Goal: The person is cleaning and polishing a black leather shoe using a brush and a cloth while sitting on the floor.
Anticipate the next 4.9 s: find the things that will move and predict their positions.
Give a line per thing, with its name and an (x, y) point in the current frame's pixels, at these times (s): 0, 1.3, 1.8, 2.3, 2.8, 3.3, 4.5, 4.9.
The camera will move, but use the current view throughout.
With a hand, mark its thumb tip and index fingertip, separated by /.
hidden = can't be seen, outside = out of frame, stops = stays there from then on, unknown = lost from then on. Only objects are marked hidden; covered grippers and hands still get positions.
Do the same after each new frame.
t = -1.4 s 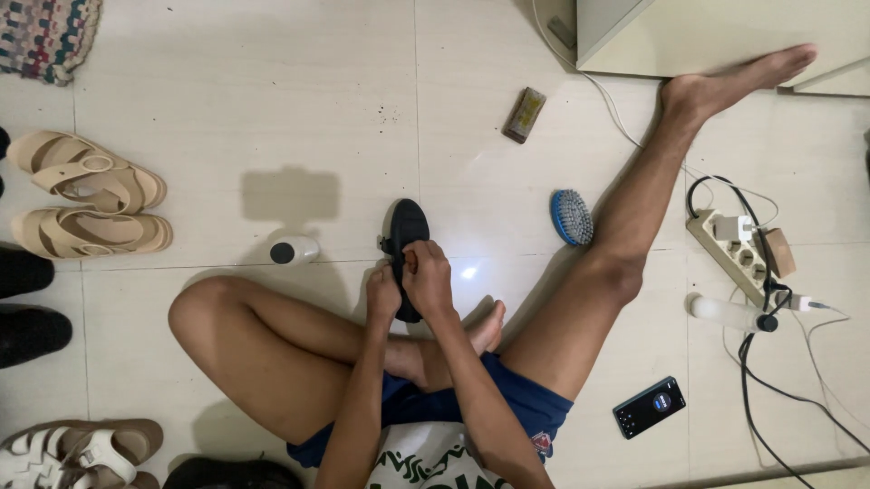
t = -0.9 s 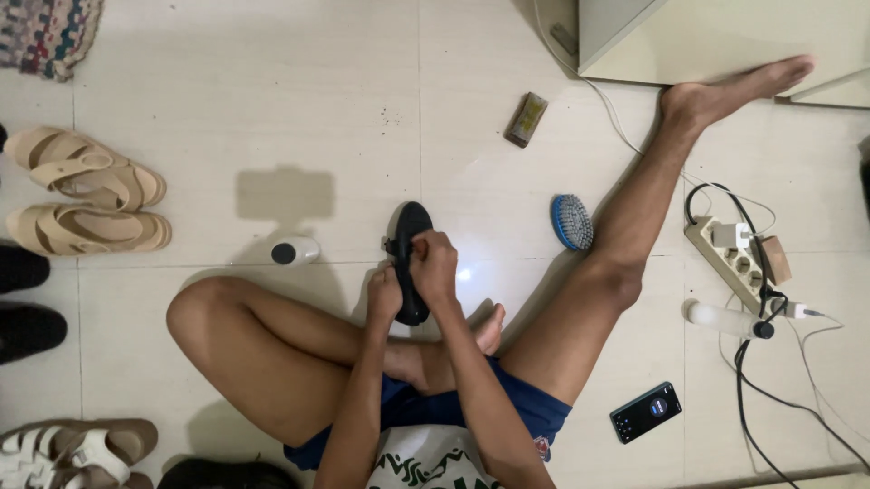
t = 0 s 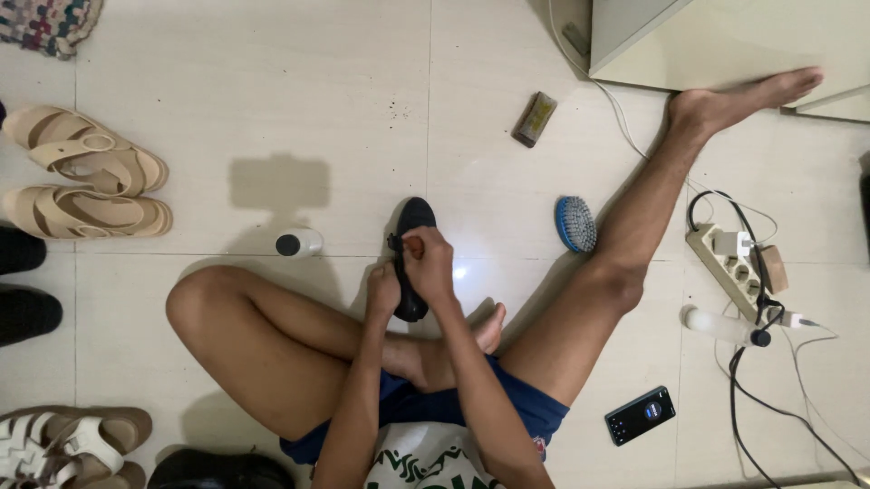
brown cloth: (413, 246) (436, 225) (424, 228) (417, 227) (428, 219) (443, 219) (437, 277) (432, 335)
right hand: (413, 251)/(406, 240) (427, 232)/(428, 221) (417, 234)/(418, 223) (416, 232)/(414, 219) (426, 228)/(423, 215) (441, 225)/(439, 217) (426, 278)/(430, 264) (427, 332)/(426, 320)

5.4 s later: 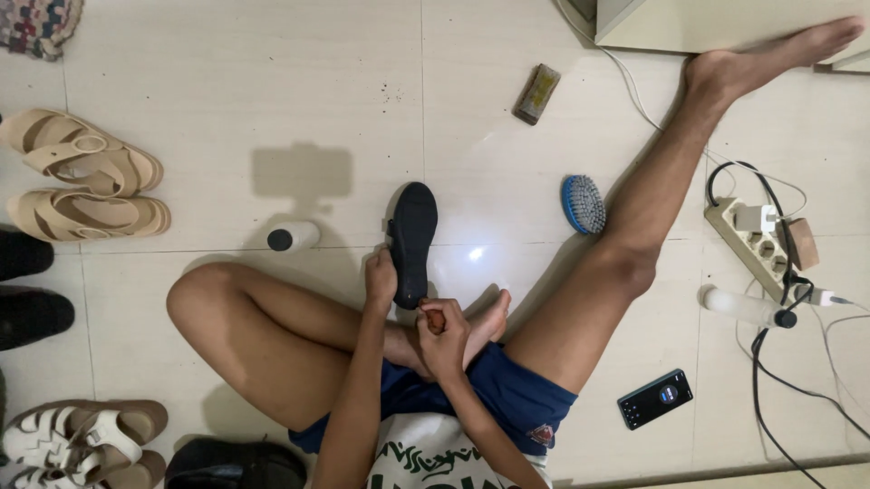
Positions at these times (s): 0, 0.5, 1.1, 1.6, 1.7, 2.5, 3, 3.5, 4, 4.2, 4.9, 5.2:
black leather loafer: (412, 244) (413, 248) (415, 254) (410, 264) (422, 261) (431, 252) (435, 253) (431, 260) (433, 258) (433, 254) (440, 260) (441, 260)
brown cloth: (435, 321) (445, 288) (450, 260) (468, 310) (465, 304) (449, 295) (461, 285) (471, 290) (468, 287) (481, 287) (471, 280) (472, 260)
left hand: (379, 250)/(398, 260) (382, 250)/(402, 260) (386, 261)/(407, 273) (394, 272)/(402, 277) (406, 274)/(417, 282) (418, 261)/(429, 250) (432, 263)/(451, 268) (402, 261)/(425, 258) (389, 249)/(430, 252) (411, 241)/(437, 241) (432, 225)/(449, 247) (444, 236)/(452, 251)
right hand: (422, 312)/(422, 308) (427, 285)/(429, 281) (435, 252)/(444, 249) (445, 320)/(464, 313) (446, 308)/(464, 304) (442, 319)/(468, 271) (450, 285)/(465, 266) (460, 285)/(487, 280) (479, 281)/(477, 277) (504, 273)/(507, 276) (480, 245)/(471, 238) (470, 266)/(459, 246)

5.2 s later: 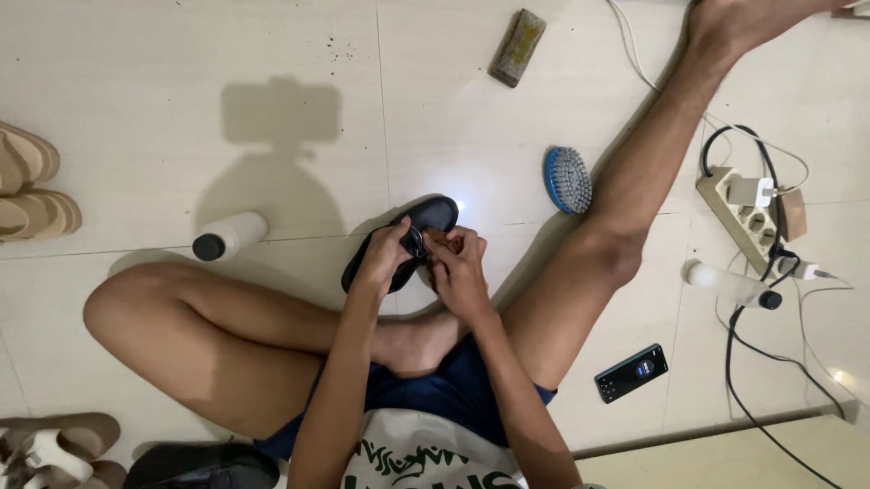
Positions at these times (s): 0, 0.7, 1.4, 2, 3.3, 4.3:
brown cloth: (439, 249) (449, 237) (452, 215) (461, 217) (444, 214) (442, 264)
left hand: (408, 216)/(418, 231) (409, 219)/(420, 233) (410, 224)/(425, 236) (410, 223)/(425, 231) (409, 225)/(424, 237) (415, 227)/(423, 250)
right hand: (437, 255)/(424, 234) (427, 256)/(421, 229) (423, 241)/(429, 209) (427, 239)/(442, 209) (429, 225)/(421, 206) (444, 215)/(440, 209)

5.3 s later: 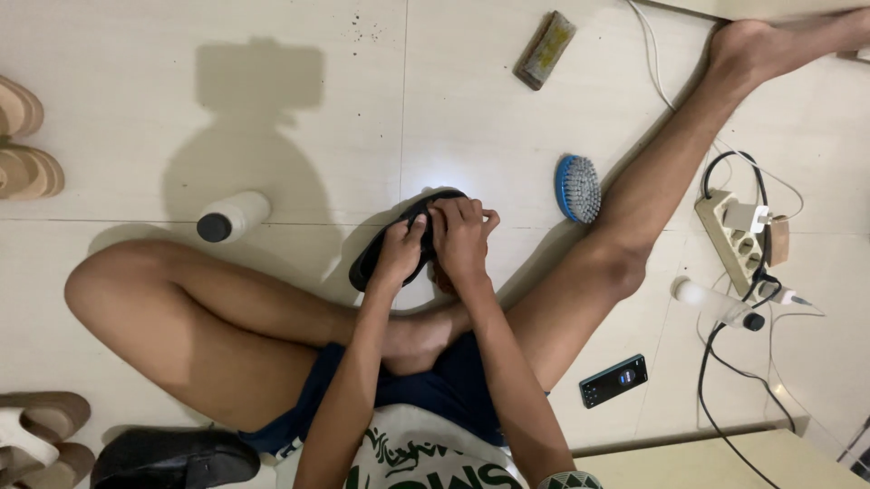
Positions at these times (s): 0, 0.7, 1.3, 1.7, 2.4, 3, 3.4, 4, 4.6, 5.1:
brown cloth: (442, 272) (477, 254) (458, 268) (448, 269) (448, 267) (451, 269) (458, 266) (464, 257) (454, 222) (456, 236)
left hand: (419, 218)/(426, 241) (419, 217)/(425, 240) (421, 217)/(431, 236) (422, 218)/(432, 237) (423, 219)/(431, 242) (423, 216)/(430, 239) (425, 217)/(431, 240) (426, 218)/(432, 237) (426, 215)/(434, 230) (425, 215)/(436, 227)
right hand: (431, 208)/(432, 208) (436, 206)/(433, 210) (444, 201)/(446, 202) (454, 201)/(460, 204) (474, 216)/(476, 212) (458, 233)/(455, 234) (474, 222)/(468, 219) (499, 204)/(500, 204) (455, 245)/(449, 215) (477, 228)/(475, 200)

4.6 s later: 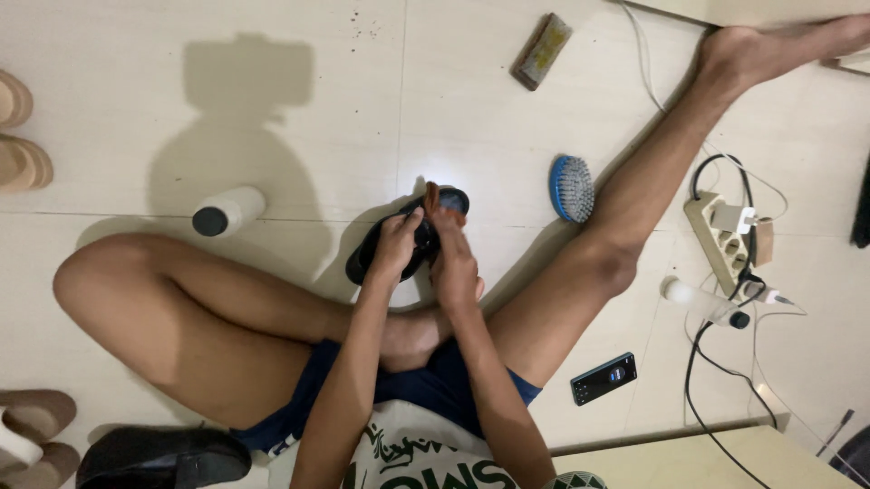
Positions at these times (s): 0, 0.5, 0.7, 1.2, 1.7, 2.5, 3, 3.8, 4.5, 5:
brown cloth: (446, 217) (448, 231) (454, 221) (430, 283) (430, 256) (415, 285) (416, 282) (434, 262) stops
right hand: (446, 240)/(440, 211) (468, 224)/(467, 195) (445, 249)/(432, 210) (455, 273)/(462, 248) (428, 260)/(426, 242) (432, 254)/(444, 226) (483, 283)/(462, 259) (414, 265)/(436, 245) (417, 253)/(430, 237) (412, 260)/(424, 239)

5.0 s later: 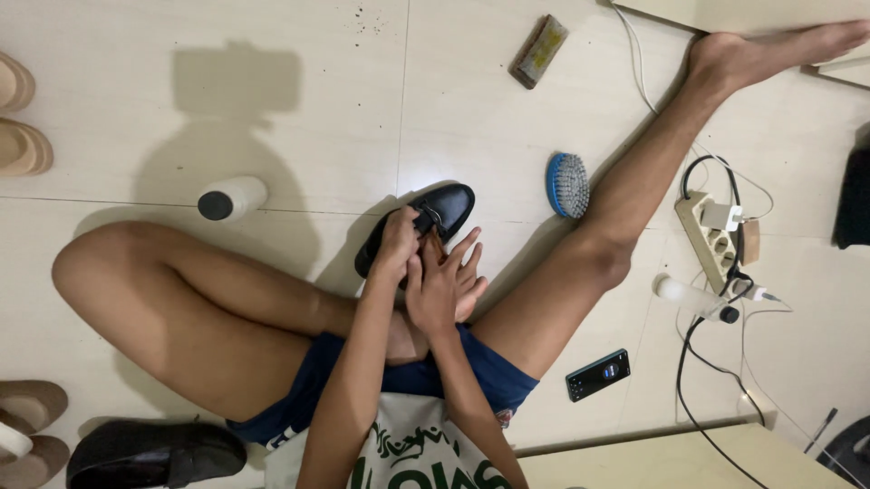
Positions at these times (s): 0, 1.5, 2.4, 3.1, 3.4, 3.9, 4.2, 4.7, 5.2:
black leather loafer: (416, 230) (407, 239) (407, 241) (408, 254) stops
brown cloth: (432, 250) (411, 283) (411, 285) (414, 278) (413, 268) (416, 263) (420, 261) hidden hidden
left hand: (414, 211)/(420, 223) (418, 242)/(431, 229) (421, 248)/(432, 238) (394, 240)/(405, 248) (397, 242)/(409, 245) (398, 243)/(412, 250) (397, 242)/(412, 247) (401, 245)/(418, 264) (403, 245)/(419, 267)
right hand: (410, 254)/(422, 234) (425, 242)/(415, 218) (421, 231)/(413, 214) (414, 252)/(398, 237) (429, 257)/(419, 237) (424, 243)/(411, 233) (424, 245)/(418, 248) (416, 237)/(419, 252) (414, 248)/(414, 228)

